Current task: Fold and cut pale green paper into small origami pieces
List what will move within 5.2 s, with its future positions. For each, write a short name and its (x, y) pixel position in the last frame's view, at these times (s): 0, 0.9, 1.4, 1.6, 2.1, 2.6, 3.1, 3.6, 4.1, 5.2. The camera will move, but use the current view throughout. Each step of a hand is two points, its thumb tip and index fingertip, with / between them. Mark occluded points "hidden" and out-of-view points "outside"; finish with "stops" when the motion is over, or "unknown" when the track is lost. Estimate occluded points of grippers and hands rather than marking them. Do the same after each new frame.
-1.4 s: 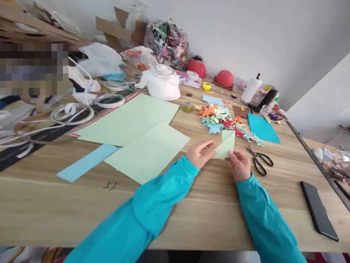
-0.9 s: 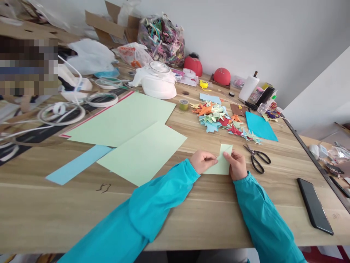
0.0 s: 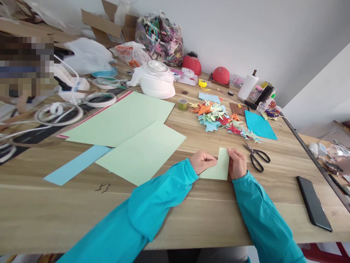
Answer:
small folded pale green paper: (220, 167) (229, 158) (221, 162) (221, 163) (221, 163) (218, 166) (217, 172) (216, 173) (211, 179) (227, 153)
left hand: (218, 163)/(218, 167) (213, 155)/(211, 160) (218, 159)/(219, 163) (218, 160)/(218, 165) (218, 161)/(218, 165) (219, 161)/(215, 168) (220, 165)/(214, 171) unknown
right hand: (228, 149)/(227, 155) (239, 144)/(238, 149) (220, 156)/(219, 155) (219, 156)/(219, 155) (222, 153)/(221, 151) (217, 158)/(217, 157) (225, 151)/(225, 153) (222, 153)/(223, 156) (218, 155)/(220, 161) (240, 143)/(239, 150)

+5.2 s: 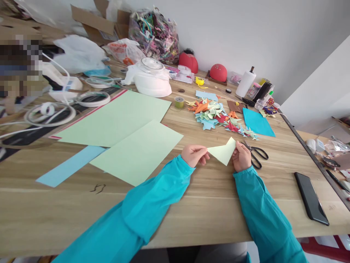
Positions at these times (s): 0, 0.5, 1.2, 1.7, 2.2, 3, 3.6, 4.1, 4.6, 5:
small folded pale green paper: (224, 151) (222, 149) (218, 140) (209, 139) (213, 140) (209, 141) (203, 136) (198, 136) (205, 141) (203, 140)
black-handled scissors: (253, 152) (253, 152) (253, 152) (253, 152) (253, 152) (250, 153) (231, 152) (225, 161) (226, 166) (225, 166)
left hand: (209, 149)/(209, 155) (208, 144)/(208, 147) (208, 142)/(204, 140) (214, 148)/(211, 146) (214, 149)/(211, 142) (216, 146)/(215, 145) (206, 139)/(206, 137) (201, 139)/(202, 138) (208, 145)/(203, 149) (205, 144)/(200, 144)
right hand: (237, 140)/(237, 148) (237, 141)/(236, 145) (238, 141)/(236, 144) (220, 151)/(222, 149) (217, 152)/(219, 151) (253, 158)/(254, 152) (233, 149)/(225, 143) (224, 158)/(209, 158) (223, 158)/(208, 156) (222, 159)/(208, 153)

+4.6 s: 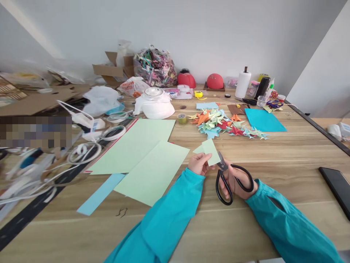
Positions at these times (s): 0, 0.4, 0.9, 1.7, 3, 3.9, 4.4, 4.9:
small folded pale green paper: (209, 150) (208, 150) (203, 152) (204, 150) stops
left hand: (212, 154)/(209, 160) (210, 154)/(206, 155) (211, 153)/(211, 152) (216, 155)/(216, 158) stops
right hand: (228, 166)/(214, 166) (227, 167)/(214, 163) (228, 167)/(216, 158) (234, 162)/(216, 163) (237, 159)/(216, 166) (235, 159)/(215, 162) (238, 159)/(215, 166) (238, 160)/(226, 187)

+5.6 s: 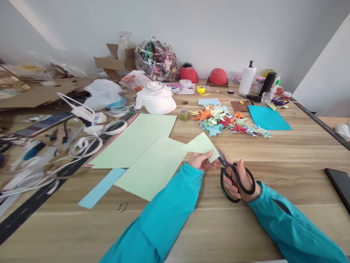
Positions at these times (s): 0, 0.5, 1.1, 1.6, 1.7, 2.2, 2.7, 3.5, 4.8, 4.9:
left hand: (215, 152)/(216, 155) (215, 151)/(216, 155) (210, 147)/(213, 149) (208, 146)/(208, 145) (208, 146)/(208, 144) (213, 150)/(213, 146) stops
right hand: (240, 159)/(217, 166) (238, 160)/(220, 172) (236, 160)/(222, 181) (239, 165)/(213, 166) (242, 164)/(211, 166) (242, 159)/(210, 168) (244, 159)/(213, 165) (242, 161)/(214, 166) stops

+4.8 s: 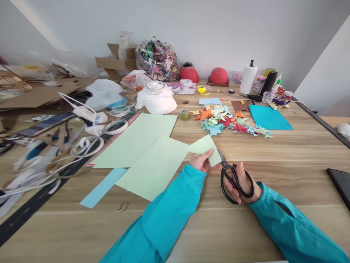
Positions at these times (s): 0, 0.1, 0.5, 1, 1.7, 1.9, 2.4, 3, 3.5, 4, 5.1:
left hand: (215, 150)/(214, 148) (215, 150)/(214, 148) (215, 150)/(214, 148) (209, 146)/(206, 143) (212, 149)/(209, 145) (212, 149)/(210, 145) (212, 149)/(210, 147) (212, 150)/(210, 146) stops

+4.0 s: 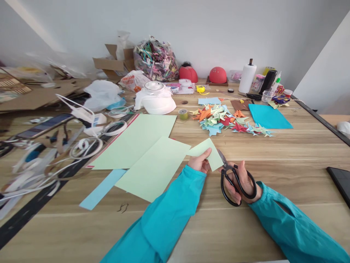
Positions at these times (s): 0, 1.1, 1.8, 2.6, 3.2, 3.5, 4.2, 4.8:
right hand: (241, 159)/(217, 168) (238, 161)/(216, 170) (242, 159)/(213, 174) (243, 155)/(217, 183) (243, 155)/(213, 168) (243, 156)/(213, 166) (242, 158)/(211, 177) (241, 158)/(213, 179)

